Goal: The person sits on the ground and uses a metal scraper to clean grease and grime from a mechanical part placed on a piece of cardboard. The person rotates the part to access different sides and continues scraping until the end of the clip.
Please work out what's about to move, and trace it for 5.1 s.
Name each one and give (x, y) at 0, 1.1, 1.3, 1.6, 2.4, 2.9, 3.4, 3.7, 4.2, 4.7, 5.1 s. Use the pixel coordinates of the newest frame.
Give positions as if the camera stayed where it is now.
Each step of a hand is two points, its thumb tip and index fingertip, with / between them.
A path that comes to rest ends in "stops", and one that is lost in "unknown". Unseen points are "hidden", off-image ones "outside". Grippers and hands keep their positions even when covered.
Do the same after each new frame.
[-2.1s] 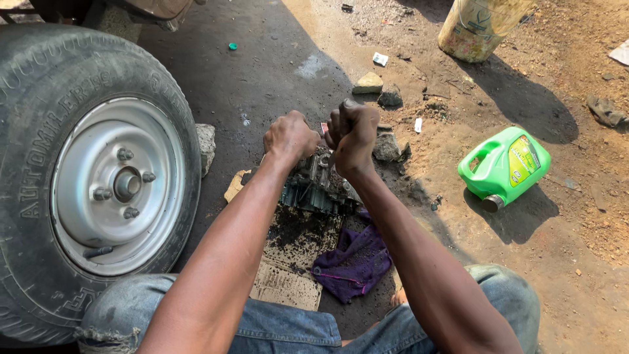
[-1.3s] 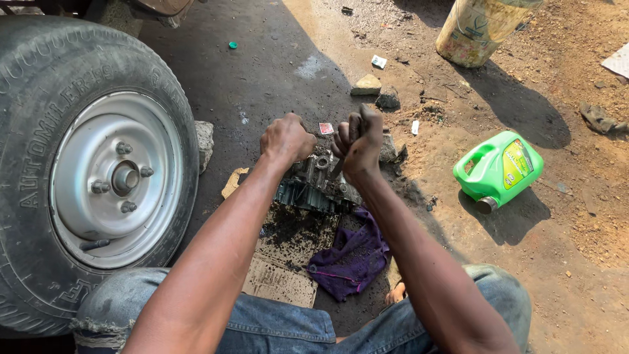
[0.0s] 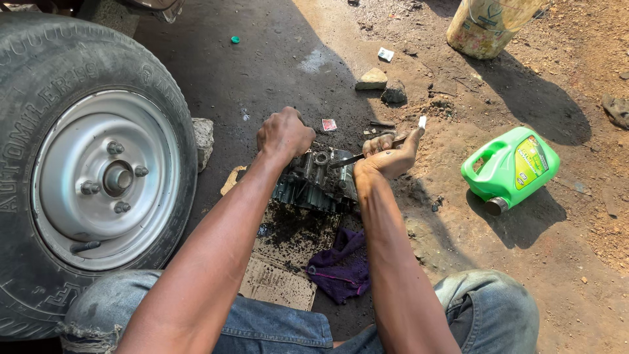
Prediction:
greasy metal engine part: (314, 180) (316, 183) (316, 181) (316, 182) (314, 183) (302, 186) (304, 187) (309, 204) (292, 220) (285, 218) (285, 217)
metal scraper: (358, 157) (350, 165) (349, 164) (353, 167) (346, 172) (308, 167) (326, 173) (347, 185) (307, 215) (296, 207) (294, 207)
left hand: (299, 135)/(297, 129) (302, 132)/(300, 133) (302, 132)/(301, 133) (307, 134)/(299, 124) (302, 137)/(301, 131) (300, 134)/(301, 131) (299, 146)/(303, 137) (288, 176)/(279, 166) (259, 174)/(259, 156) (253, 167)/(258, 154) (251, 173)/(255, 149)
right hand: (425, 132)/(397, 143) (347, 174)/(344, 162) (352, 175)/(350, 168) (355, 175)/(349, 162) (352, 180)/(355, 174) (333, 177)/(333, 190) (346, 173)/(350, 190) (348, 190)/(351, 187) (313, 222)/(303, 213) (297, 211)/(290, 205) (296, 211)/(293, 206)

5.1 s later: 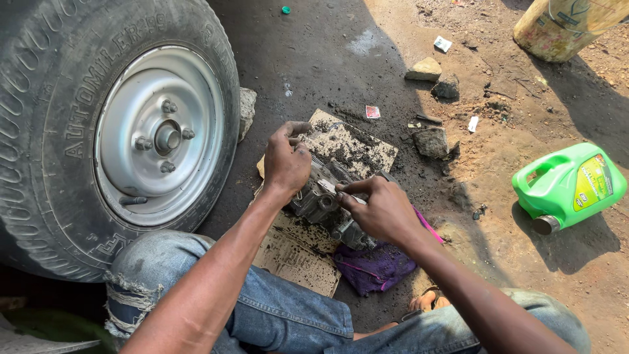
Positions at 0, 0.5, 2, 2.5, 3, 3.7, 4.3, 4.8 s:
metal scraper: (339, 193) (340, 186) (328, 188) (314, 186) (326, 188) (333, 195) (339, 190) (337, 185)
left hand: (299, 152)/(306, 129) (306, 145)/(311, 128) (306, 140)/(307, 135) (303, 130)/(305, 135) (309, 141)/(307, 136) (316, 143)/(310, 133) (319, 151)/(314, 138) (309, 152)/(309, 141)
right hand: (342, 196)/(338, 191) (343, 191)/(338, 187) (334, 191)/(334, 188) (320, 195)/(315, 184) (338, 200)/(333, 192) (338, 199)/(333, 200) (340, 194)/(343, 188) (341, 188)/(339, 185)

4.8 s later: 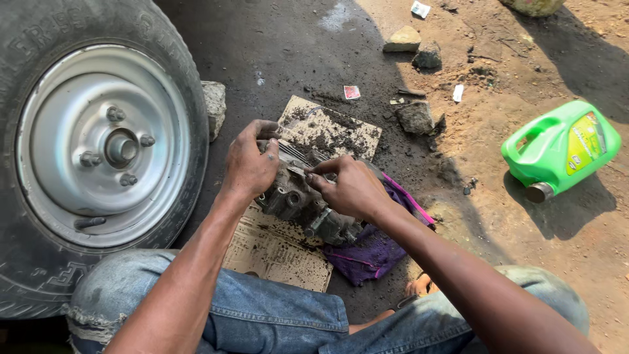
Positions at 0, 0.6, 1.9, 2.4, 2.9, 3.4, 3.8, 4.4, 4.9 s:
greasy metal engine part: (304, 192) (303, 190) (314, 185) stops
metal scraper: (307, 174) (315, 170) hidden hidden hidden (352, 185) (356, 175) (338, 174) (342, 175)
left hand: (274, 142)/(274, 129) (271, 145)/(267, 133) (291, 130)/(285, 120) (294, 126)/(290, 118) stops
right hand: (310, 177)/(310, 173) (324, 173)/(328, 170) (359, 168)/(367, 185) (368, 168)/(374, 180) (359, 181)/(362, 195) (356, 191)/(353, 189) (379, 179)/(367, 173) (353, 170)/(362, 181) (354, 169)/(358, 180)

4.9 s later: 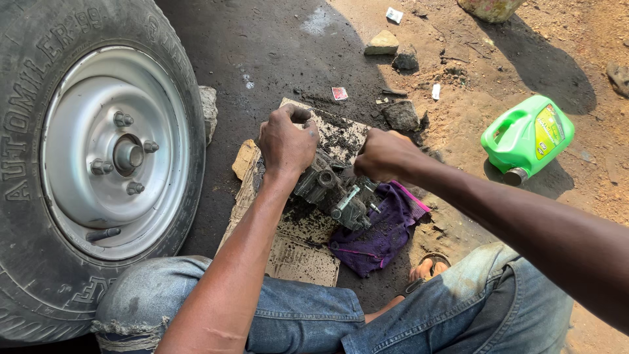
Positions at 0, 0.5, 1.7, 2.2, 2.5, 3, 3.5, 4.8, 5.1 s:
metal scraper: (354, 171) (356, 164) hidden (331, 169) (349, 172) (349, 175) (349, 177) (352, 182) (362, 193)
left hand: (308, 125)/(306, 118) (303, 125)/(303, 119) (299, 130)/(296, 123) (298, 131)/(298, 126) (300, 130)/(297, 126) (297, 133)/(293, 125) (299, 129)/(297, 124) (296, 133)/(292, 127) (295, 132)/(290, 124)
right hand: (365, 165)/(370, 175) (380, 156)/(384, 171) (352, 165)/(375, 161) (356, 165)/(366, 173) (348, 177)/(354, 185) (362, 169)/(370, 184) (367, 175)/(362, 182) (361, 183)/(357, 184) (374, 198)/(359, 192)

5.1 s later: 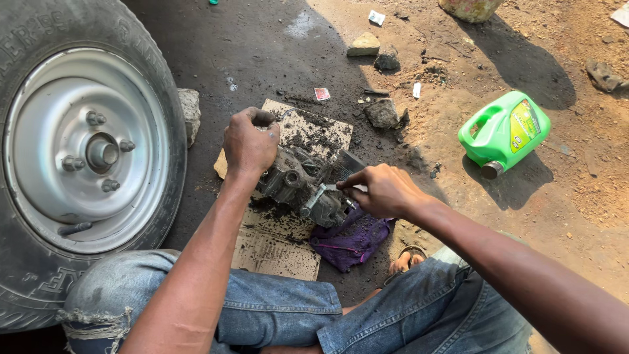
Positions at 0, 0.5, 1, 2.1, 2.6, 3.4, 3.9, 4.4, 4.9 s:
greasy metal engine part: (301, 183) (314, 172) (311, 170) (310, 172) (313, 173) (308, 174) (309, 172) (317, 164) (315, 165)
metal scraper: (341, 187) (357, 169) (354, 164) (342, 145) (365, 156) (361, 172) (355, 172) (361, 167) (374, 160)
left hand: (273, 129)/(269, 121) (287, 118)/(284, 109) (293, 131)/(285, 114) (286, 127)/(285, 116) (285, 127)/(284, 118) (278, 125)/(274, 117) (278, 121)/(272, 110) (291, 113)/(291, 104) (292, 114)/(289, 108)
right hand: (352, 191)/(338, 186) (364, 180)/(356, 170) (361, 169)/(356, 162) (361, 149)/(345, 146) (378, 165)/(368, 156) (358, 172)/(358, 172) (363, 176)/(356, 172) (365, 165)/(361, 163) (369, 157)/(372, 150)

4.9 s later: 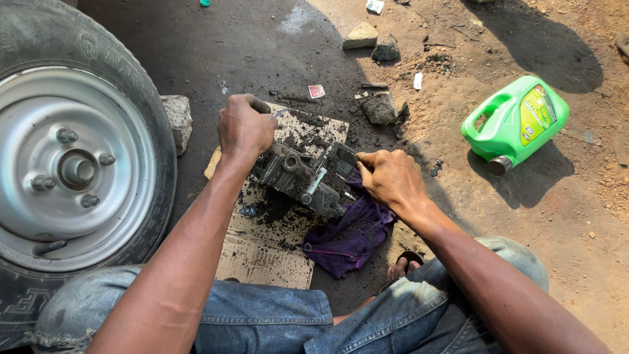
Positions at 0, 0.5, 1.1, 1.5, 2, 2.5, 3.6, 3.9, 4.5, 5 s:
greasy metal engine part: (301, 173) (299, 172) (294, 174) (285, 175) (285, 173) (285, 167) (297, 170) (308, 170) (303, 168) (300, 181)
metal scraper: (362, 165) (353, 184) (359, 176) (353, 180) (346, 191) (348, 187) (340, 171) (353, 184) (349, 164) (343, 183)
left hand: (272, 123)/(269, 117) (265, 122)/(262, 109) (249, 122)/(249, 110) (239, 115)/(238, 105) (237, 115)/(241, 110) (233, 105)/(237, 101) (253, 101)/(261, 101) (273, 100)/(276, 108) (259, 111)/(265, 109) (252, 135)/(263, 124)
right hand: (356, 162)/(360, 154) (370, 190)/(353, 180) (372, 185)/(356, 177) (368, 186)/(357, 174) (356, 197)/(339, 183) (369, 196)/(361, 194) (354, 179)/(358, 184) (362, 188)/(356, 178) (356, 170)/(350, 158) (353, 182)/(342, 177)

